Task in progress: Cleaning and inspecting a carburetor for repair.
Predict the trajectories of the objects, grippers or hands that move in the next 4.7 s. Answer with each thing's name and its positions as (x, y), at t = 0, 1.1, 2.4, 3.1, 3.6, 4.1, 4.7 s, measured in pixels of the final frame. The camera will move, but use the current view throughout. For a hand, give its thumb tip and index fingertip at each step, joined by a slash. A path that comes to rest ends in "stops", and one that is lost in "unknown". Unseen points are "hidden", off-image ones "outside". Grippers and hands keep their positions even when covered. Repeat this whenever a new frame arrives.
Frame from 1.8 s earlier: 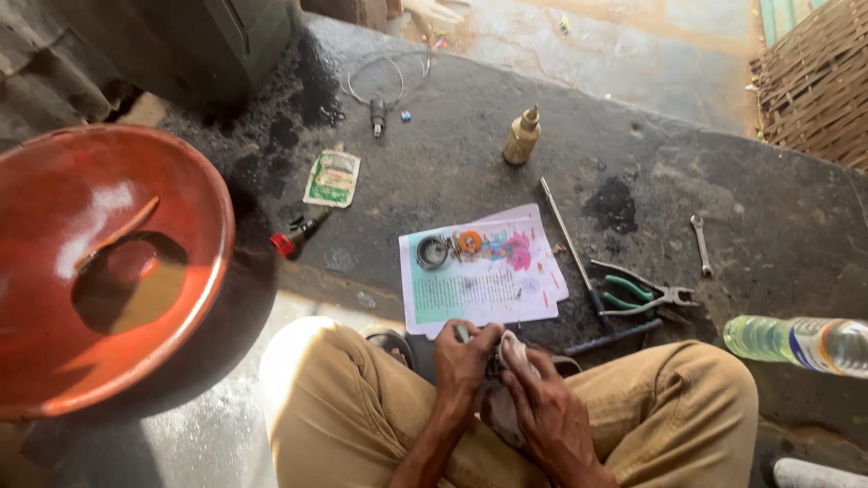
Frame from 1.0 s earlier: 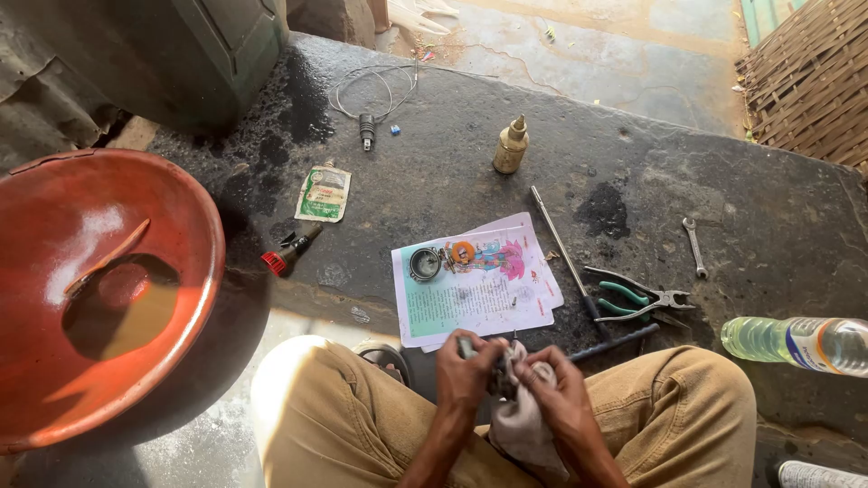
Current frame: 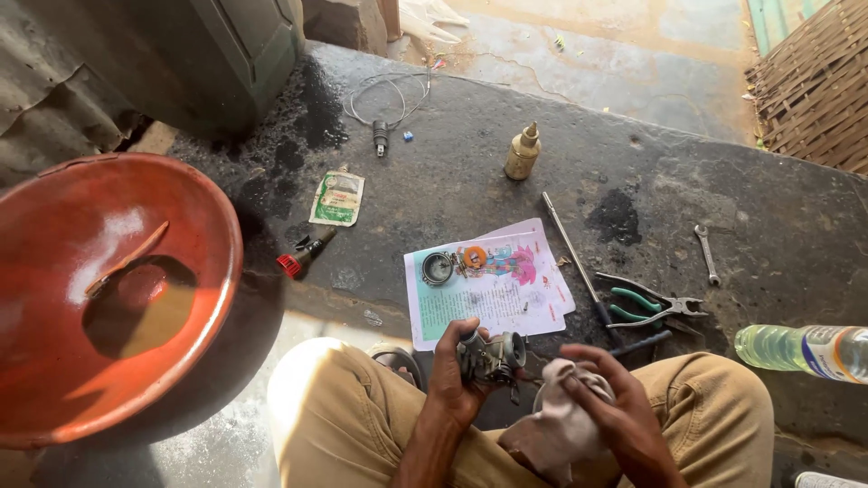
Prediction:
pale pink cloth rag: (559, 423) (515, 446) (513, 429) (507, 427) (505, 423) (510, 426) (529, 420)
left hand: (470, 321)/(485, 332) (451, 318)/(468, 319) (467, 327)/(494, 337) (461, 334)/(488, 344) (455, 337)/(488, 347) (457, 337)/(482, 350) (458, 331)/(492, 334)
right hand: (572, 385)/(569, 368) (510, 428)/(511, 414) (512, 373)/(516, 385) (508, 371)/(513, 389) (504, 362)/(511, 382) (503, 368)/(507, 387) (525, 362)/(524, 362)

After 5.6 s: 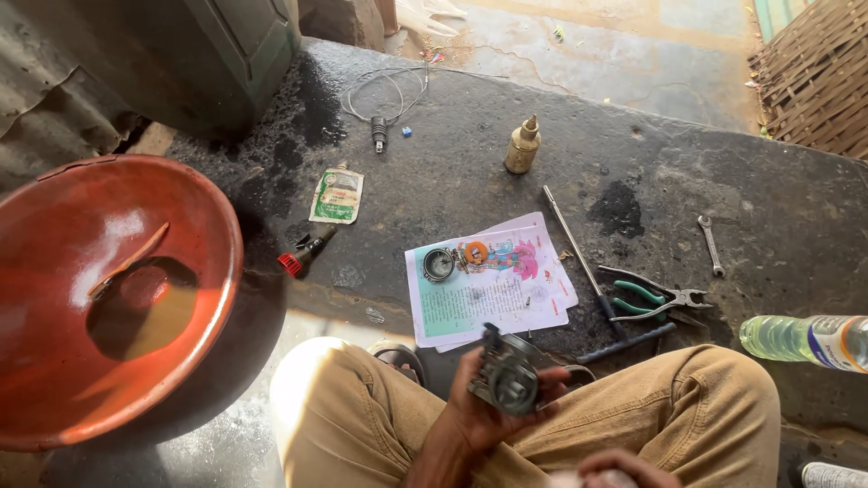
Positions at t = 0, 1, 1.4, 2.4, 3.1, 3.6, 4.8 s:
metal carburetor body: (507, 375) (509, 394) (521, 389) (520, 303) (527, 318) (519, 312) (506, 291)
pale pink cloth rag: (583, 481) (525, 478) (525, 478) hidden hidden hidden hidden
left hand: (493, 344)/(542, 365) (498, 357)/(533, 379) (498, 349)/(536, 372) (495, 266)/(519, 277) (489, 270)/(515, 281) (495, 260)/(512, 284) (483, 264)/(480, 273)
right hand: (603, 462)/(603, 443) (588, 479)/(588, 435) (508, 432)/(548, 352) (563, 290)/(543, 290) (573, 307)/(553, 309) (552, 307)/(521, 313) (546, 310)/(529, 291)

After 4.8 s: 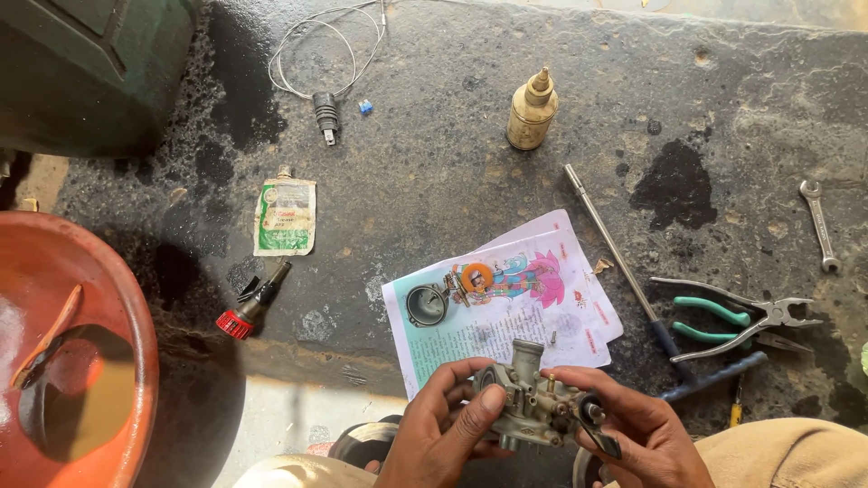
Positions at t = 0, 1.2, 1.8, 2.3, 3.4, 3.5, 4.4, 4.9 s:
metal carburetor body: (530, 403) (536, 407) (537, 403) (538, 401) (546, 431) (543, 435) (538, 461) (523, 463)
left hand: (489, 391)/(490, 366) (523, 453)/(503, 356) (509, 444)/(504, 342) (509, 423)/(499, 337) (521, 394)/(525, 382) (519, 389)/(528, 392) (536, 403)/(531, 454) (513, 386)/(525, 426)
right hand: (595, 430)/(566, 379) (594, 410)/(559, 370) (592, 426)/(573, 367) (575, 450)/(584, 382) (543, 474)/(579, 406) (544, 480)/(577, 413) outside/(577, 420) outside/(572, 427)

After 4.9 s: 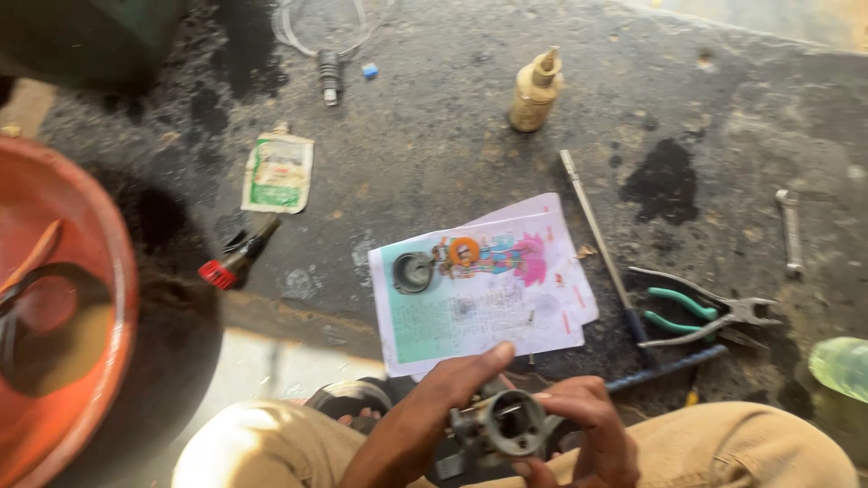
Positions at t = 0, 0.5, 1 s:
metal carburetor body: (499, 427) (416, 368) (422, 376)
left hand: (496, 354)/(503, 394) (404, 325)/(444, 322) (411, 341)/(450, 335)
right hand: (515, 453)/(549, 397) outside/(822, 366) (698, 442)/(696, 432)

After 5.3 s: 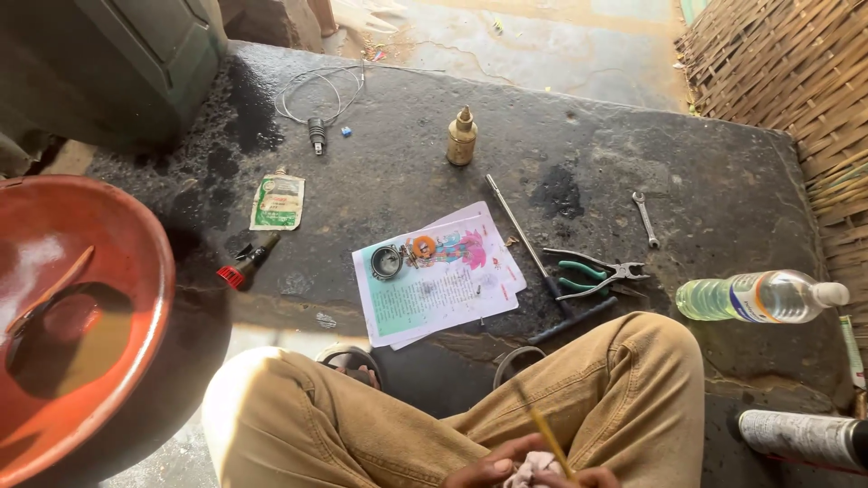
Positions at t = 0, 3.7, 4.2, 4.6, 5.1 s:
metal carburetor body: hidden (485, 443) (480, 432) (479, 458) (479, 471)
pale pink cloth rag: (533, 472) (637, 462) stops
left hand: (498, 454)/(542, 441) (494, 389)/(507, 408) (466, 387)/(489, 408) (479, 401)/(500, 439) (482, 415)/(491, 449)

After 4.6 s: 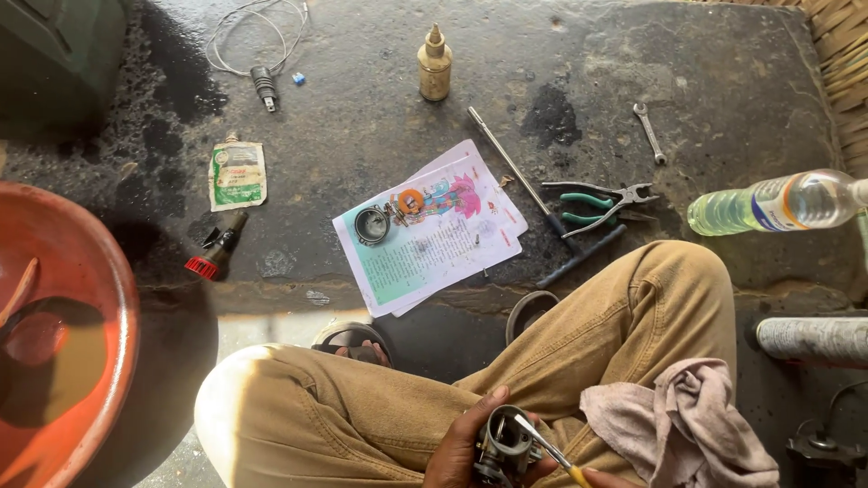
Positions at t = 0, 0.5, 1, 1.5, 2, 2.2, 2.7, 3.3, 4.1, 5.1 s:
metal carburetor body: (505, 445) (506, 458) (506, 459) (510, 462) (511, 461) (517, 463) (515, 464) (517, 464) (521, 459) (502, 459)
thin yellow-handled brush: hidden (567, 456) (561, 456) (571, 459) (568, 460) (579, 464) (567, 463) (572, 461) (581, 461) (564, 438)
left hand: (497, 384)/(524, 420) (502, 399)/(515, 432) (504, 405)/(514, 428) (508, 408)/(511, 428) (508, 407)/(507, 426) (512, 407)/(510, 429) (511, 410)/(512, 431) (511, 409)/(505, 431) (510, 409)/(515, 432) (500, 403)/(506, 422)

